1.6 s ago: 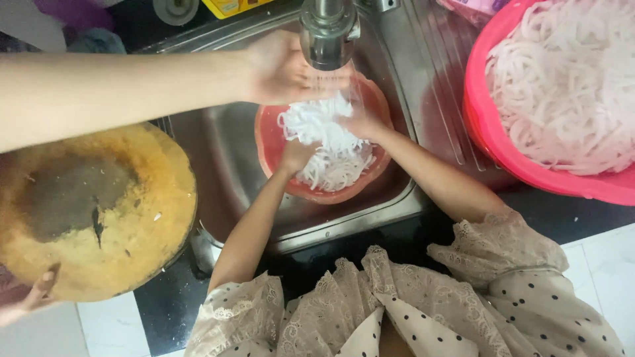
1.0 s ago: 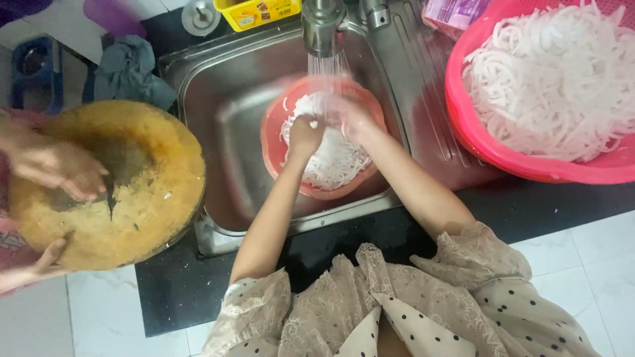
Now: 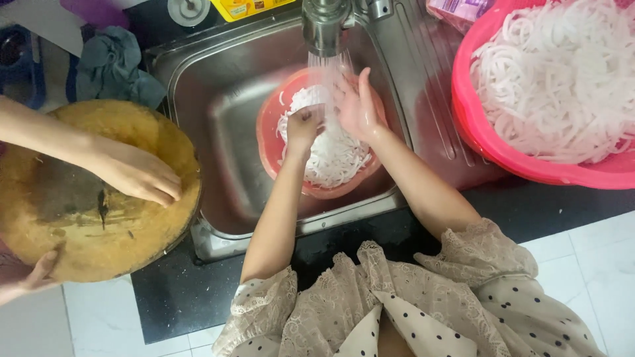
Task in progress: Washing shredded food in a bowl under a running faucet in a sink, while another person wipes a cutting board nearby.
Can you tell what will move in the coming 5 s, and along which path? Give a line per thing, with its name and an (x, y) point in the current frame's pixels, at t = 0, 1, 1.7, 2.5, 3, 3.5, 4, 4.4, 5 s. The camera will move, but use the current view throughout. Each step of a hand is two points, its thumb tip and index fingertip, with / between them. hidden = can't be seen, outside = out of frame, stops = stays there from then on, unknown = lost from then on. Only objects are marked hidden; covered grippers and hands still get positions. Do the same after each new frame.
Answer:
left hand: (322, 106)/(324, 106) (300, 94)/(323, 94) (315, 98)/(322, 97) (314, 98)/(320, 99) (315, 98)/(321, 97) (298, 122)/(282, 110) (330, 141)/(320, 118) (307, 141)/(302, 117) (340, 156)/(308, 126)
right hand: (372, 72)/(333, 70) (349, 68)/(313, 80) (338, 68)/(318, 86) (338, 72)/(318, 83) (330, 77)/(314, 91) (342, 109)/(353, 97) (327, 128)/(331, 101) (331, 124)/(327, 109) (329, 134)/(340, 136)

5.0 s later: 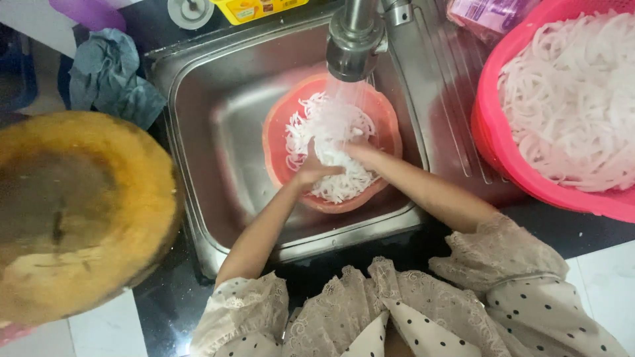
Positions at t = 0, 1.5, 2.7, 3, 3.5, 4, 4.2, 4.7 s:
white shredded food strands (small batch): (330, 144) (329, 155) (334, 159) (334, 158) (333, 148) (328, 140) (329, 137) (327, 129)
left hand: (346, 170)/(312, 135) (338, 112)/(346, 116) (279, 114)/(278, 137) (283, 115)/(283, 136) (310, 134)/(310, 114) (336, 202)/(307, 152) (352, 199)/(312, 154) (325, 145)/(301, 128)
right hand: (334, 144)/(344, 145) (329, 109)/(335, 111) (338, 106)/(333, 105) (336, 112)/(344, 113) (347, 114)/(348, 107) (336, 144)/(362, 130) (320, 147)/(334, 157) (343, 129)/(351, 111)

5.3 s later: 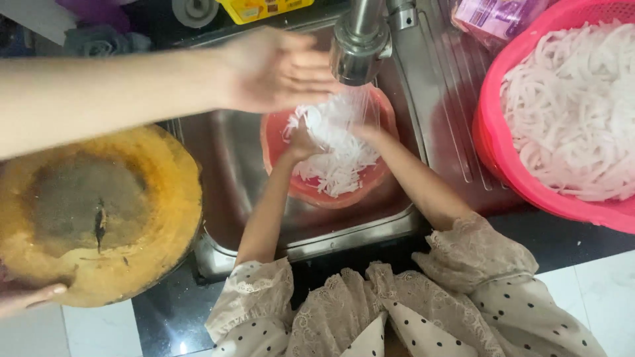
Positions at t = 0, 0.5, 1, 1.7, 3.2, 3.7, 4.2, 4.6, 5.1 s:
white shredded food strands (small batch): (335, 139) (331, 148) (332, 141) (329, 150) (326, 143) (325, 133) stops
left hand: (331, 152)/(306, 111) (322, 142)/(319, 121) (310, 130)/(295, 102) (322, 157)/(323, 140) (304, 150)/(308, 120) (333, 184)/(306, 139) (331, 162)/(318, 138) (312, 144)/(310, 127) (309, 194)/(302, 144)
right hand: (328, 120)/(348, 113) (320, 145)/(333, 122) (337, 106)/(344, 91) (344, 160)/(344, 146) (330, 132)/(328, 116) (326, 141)/(347, 136) (317, 140)/(332, 119) (336, 136)/(337, 122) (346, 163)/(361, 137)

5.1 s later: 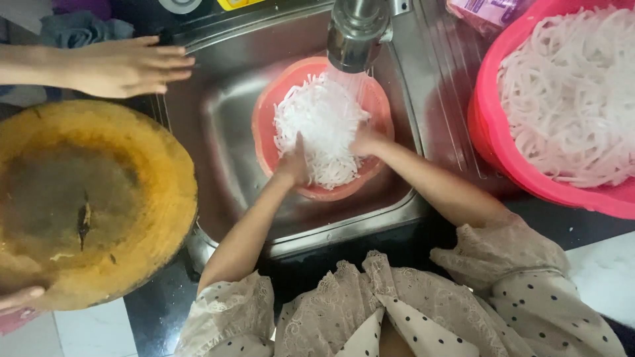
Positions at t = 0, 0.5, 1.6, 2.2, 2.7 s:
white shredded food strands (small batch): (320, 127) (322, 126) (332, 138) stops
left hand: (308, 186)/(300, 135) (338, 170)/(310, 137) (344, 124)/(349, 98) (343, 117)/(339, 95) (338, 125)/(325, 70)
right hand: (344, 155)/(358, 128) (319, 151)/(338, 142) (343, 90)/(341, 100) (351, 90)/(348, 85) (347, 100)/(333, 92)

